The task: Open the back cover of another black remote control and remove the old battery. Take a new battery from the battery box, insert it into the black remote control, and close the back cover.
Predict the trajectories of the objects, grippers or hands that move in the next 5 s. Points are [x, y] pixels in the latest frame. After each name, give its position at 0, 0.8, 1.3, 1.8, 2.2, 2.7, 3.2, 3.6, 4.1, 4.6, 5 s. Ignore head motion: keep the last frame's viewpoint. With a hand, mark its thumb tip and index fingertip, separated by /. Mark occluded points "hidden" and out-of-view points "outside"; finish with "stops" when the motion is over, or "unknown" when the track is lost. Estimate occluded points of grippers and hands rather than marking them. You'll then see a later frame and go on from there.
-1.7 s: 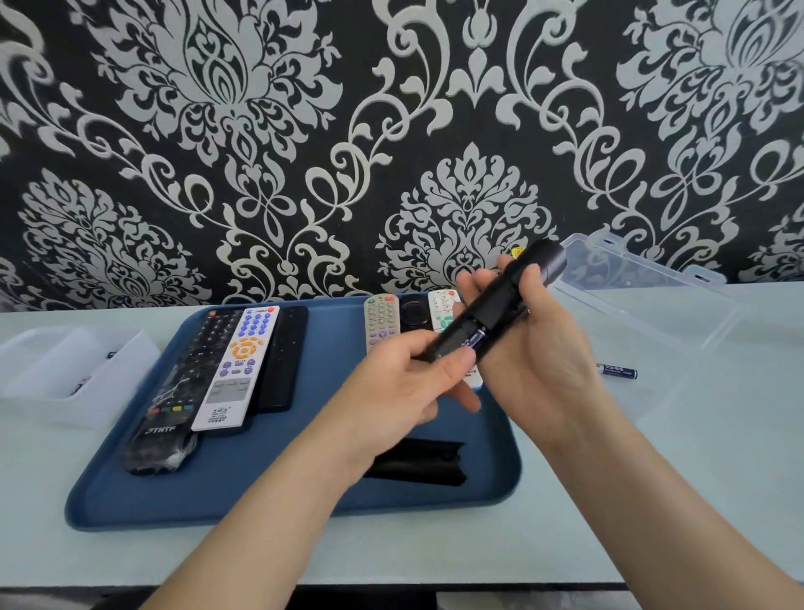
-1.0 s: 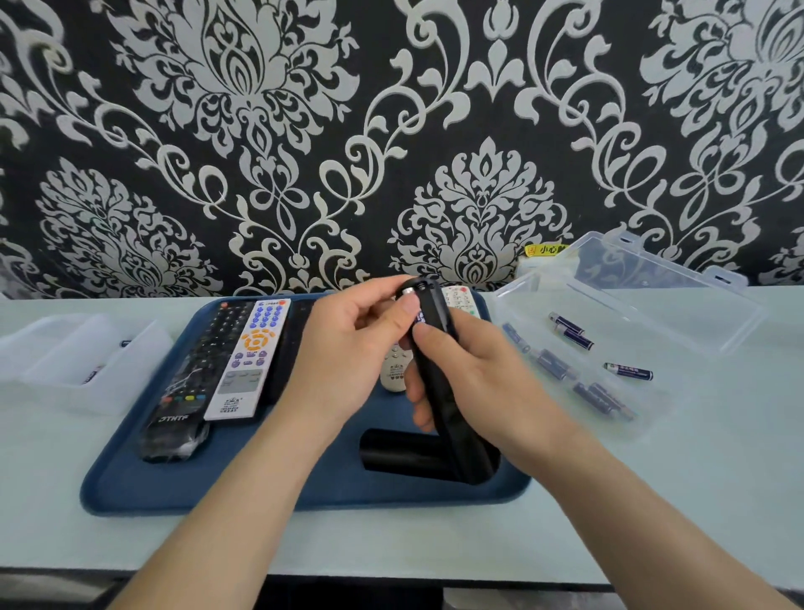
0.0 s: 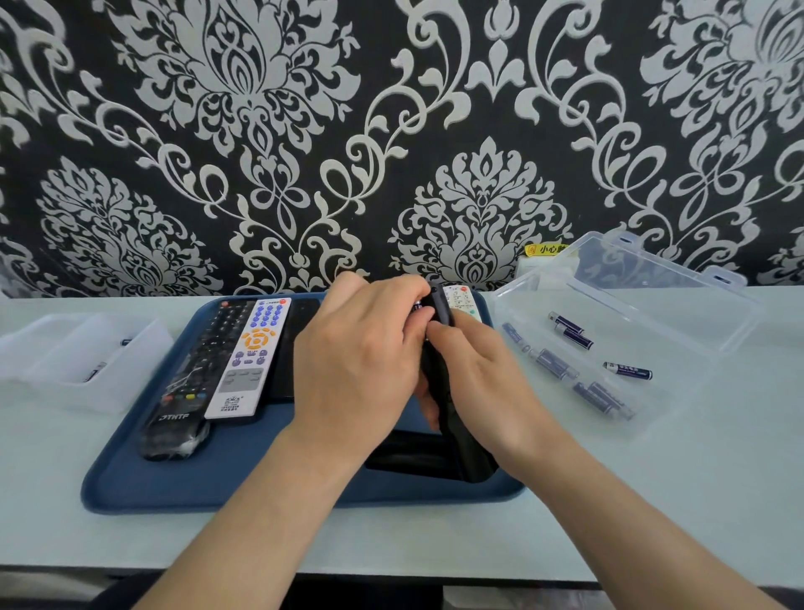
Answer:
rounded glossy black remote: [445, 381] [441, 376] [445, 361] [449, 356] [442, 363] [450, 370] [364, 364] [158, 329] [168, 342] [453, 259] [711, 263]
dark purple battery: hidden hidden hidden hidden [388, 299] [364, 363] [184, 327] [26, 296] hidden hidden hidden
dark purple battery: hidden hidden hidden hidden [415, 335] [395, 317] [224, 313] [86, 310] hidden hidden hidden
left hand: [416, 301]/[413, 294] [418, 310]/[409, 314] [420, 310]/[411, 310] [428, 311]/[423, 302] [413, 296]/[397, 283] [384, 295]/[396, 291] [313, 296]/[324, 270] [41, 282]/[40, 245] [138, 258]/[161, 247] [366, 277]/[385, 254] [579, 304]/[591, 304]
right hand: [430, 327]/[425, 355] [424, 333]/[427, 362] [419, 330]/[424, 354] [428, 336]/[434, 358] [407, 345]/[423, 366] [404, 316]/[417, 341] [316, 322]/[324, 324] [106, 312]/[108, 306] [127, 325]/[116, 328] [480, 236]/[464, 238] [720, 198]/[705, 236]

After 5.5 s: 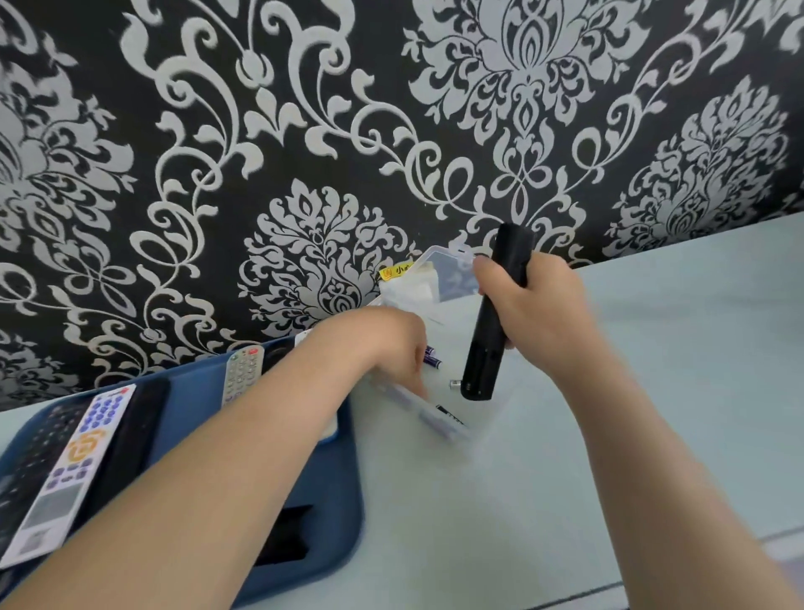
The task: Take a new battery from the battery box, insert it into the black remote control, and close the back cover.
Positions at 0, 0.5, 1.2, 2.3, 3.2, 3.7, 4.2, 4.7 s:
rounded glossy black remote: [495, 312] [486, 320] [486, 326] [322, 399] [342, 360] [322, 364] [312, 366] [279, 400]
purple AAA battery: [431, 361] [431, 361] [440, 370] [276, 355] [253, 422] [267, 420] [275, 427] [222, 427]
purple AAA battery: [428, 350] [428, 350] [438, 362] [206, 424] [195, 430] [188, 434] [187, 430] [186, 427]
left hand: [426, 397]/[408, 378] [417, 364]/[410, 340] [434, 366]/[443, 359] [236, 363]/[254, 357] [249, 443]/[253, 420] [273, 447]/[269, 402] [279, 434]/[278, 445] [224, 421]/[228, 422]
right hand: [478, 259]/[509, 300] [461, 284]/[492, 309] [478, 291]/[502, 313] [269, 332]/[277, 349] [341, 283]/[328, 312] [352, 278]/[334, 313] [325, 277]/[305, 319] [231, 417]/[270, 407]

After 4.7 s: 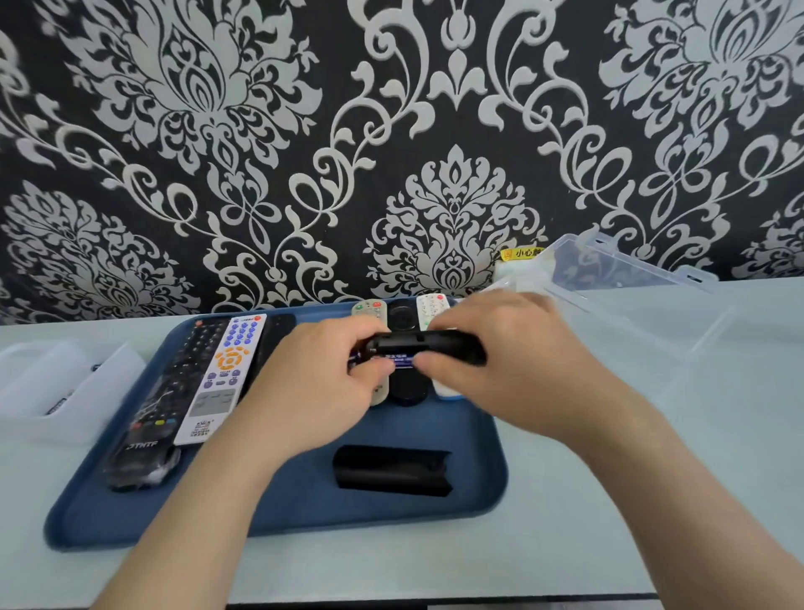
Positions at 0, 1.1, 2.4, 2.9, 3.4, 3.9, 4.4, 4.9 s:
rounded glossy black remote: [450, 347] [441, 381] [419, 394] [425, 401] [439, 406] [472, 386] [481, 379] [481, 431]
long curved black battery cover: [392, 470] [392, 470] [392, 470] [392, 470] [392, 470] [416, 473] [401, 413] [389, 382]
purple AAA battery: [397, 361] [422, 320] [405, 316] [395, 329] [401, 338] [430, 321] [440, 321] [425, 394]
purple AAA battery: [356, 356] hidden [387, 321] [383, 341] [392, 349] [418, 325] [430, 327] [420, 404]
left hand: [389, 357]/[397, 358] [407, 316]/[416, 288] [411, 339]/[401, 291] [384, 317]/[389, 300] [393, 334]/[388, 302] [421, 495]/[428, 444] [412, 440]/[437, 395] [419, 430]/[411, 362]
right hand: [414, 352]/[438, 352] [393, 348]/[381, 324] [417, 282]/[357, 342] [386, 334]/[358, 359] [392, 350]/[381, 374] [425, 331]/[414, 354] [442, 341]/[423, 331] [434, 420]/[403, 377]

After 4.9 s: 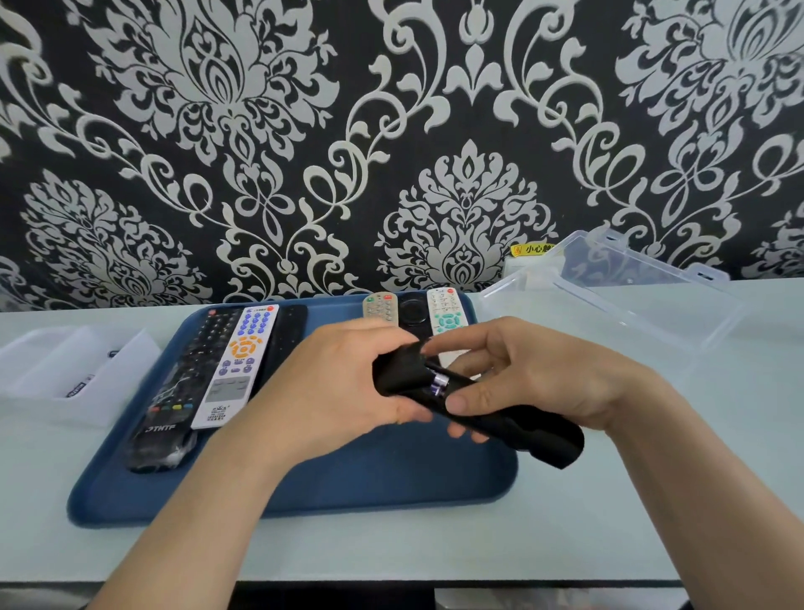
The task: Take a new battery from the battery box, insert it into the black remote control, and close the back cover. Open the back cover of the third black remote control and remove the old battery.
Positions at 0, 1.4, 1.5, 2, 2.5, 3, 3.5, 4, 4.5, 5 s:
rounded glossy black remote: [496, 418] [436, 347] [440, 339] [447, 330] [442, 325] [446, 328] [436, 347] [386, 337] [342, 352] [334, 338]
long curved black battery cover: [402, 371] [416, 365] [407, 358] [405, 343] [406, 342] [425, 354] [426, 382] hidden hidden hidden
left hand: [434, 416]/[427, 351] [466, 380]/[441, 326] [440, 379]/[433, 318] [435, 372]/[426, 305] [426, 345]/[441, 304] [437, 414]/[443, 313] [420, 434]/[441, 318] [393, 318]/[412, 325] [347, 354]/[332, 320] [354, 356]/[356, 328]
right hand: [450, 407]/[419, 365] [417, 345]/[431, 323] [431, 333]/[446, 313] [468, 290]/[459, 301] [462, 284]/[464, 288] [471, 271]/[460, 252] [465, 273]/[443, 255] [428, 304]/[427, 260] [400, 380]/[379, 344] [394, 414]/[393, 380]

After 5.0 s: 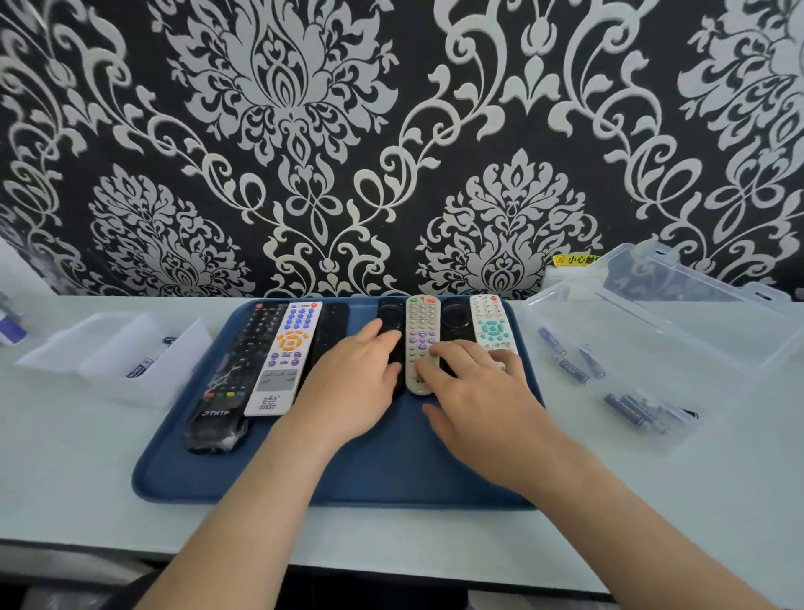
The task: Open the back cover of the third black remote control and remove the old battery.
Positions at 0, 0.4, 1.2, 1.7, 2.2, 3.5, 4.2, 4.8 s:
flat matte black remote: [328, 332] [318, 348] [375, 332] [476, 317] [510, 302] [488, 318] [493, 316] [485, 319]
short rectangular black battery cover: hidden hidden [380, 387] [465, 383] [467, 358] [437, 474] stops
left hand: [397, 356]/[398, 329] [362, 387]/[342, 365] [397, 317]/[399, 295] [460, 325]/[502, 290] [500, 373]/[485, 307] [477, 391]/[476, 353] [495, 403]/[487, 352] [489, 410]/[493, 352]
right hand: [433, 415]/[434, 381] [400, 421]/[396, 392] [408, 331]/[375, 323] [461, 324]/[437, 339] [484, 319]/[471, 305] [484, 304]/[450, 324] [494, 292]/[462, 298] [484, 302]/[459, 317]

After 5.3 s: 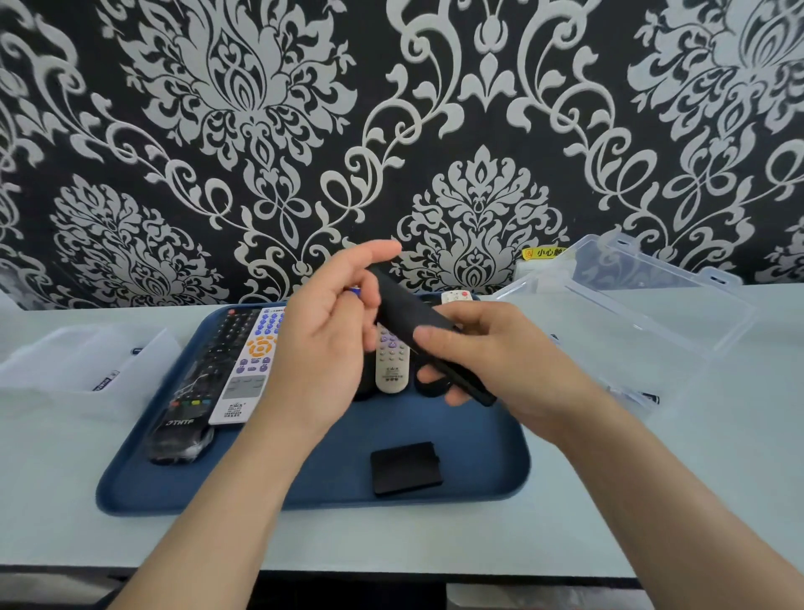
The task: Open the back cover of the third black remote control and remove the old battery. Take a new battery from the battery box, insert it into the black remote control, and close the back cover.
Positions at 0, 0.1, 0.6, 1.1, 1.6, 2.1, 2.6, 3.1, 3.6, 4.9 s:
flat matte black remote: [425, 330] [431, 337] [482, 349] [475, 374] [470, 386] [463, 376] [457, 381] [331, 377] [184, 369] [663, 287]
blue and orange battery: [356, 294] hidden hidden hidden hidden [375, 323] hidden hidden hidden hidden
blue and orange battery: [465, 340] [469, 334] [475, 274] [446, 313] [431, 319] [427, 293] [415, 318] hidden hidden hidden
left hand: [361, 291]/[400, 247] [409, 311]/[417, 267] [469, 353]/[451, 364] [454, 351]/[438, 305] [445, 339]/[423, 304] [421, 326]/[425, 284] [404, 292]/[411, 295] [289, 289]/[301, 305] [89, 333]/[129, 318] [588, 333]/[593, 330]
right hand: [414, 330]/[410, 338] [415, 355]/[415, 340] [463, 282]/[448, 292] [469, 260]/[431, 338] [455, 271]/[427, 363] [423, 303]/[409, 330] [402, 329]/[405, 337] [273, 305]/[272, 336] [179, 284]/[141, 307] [658, 316]/[660, 332]

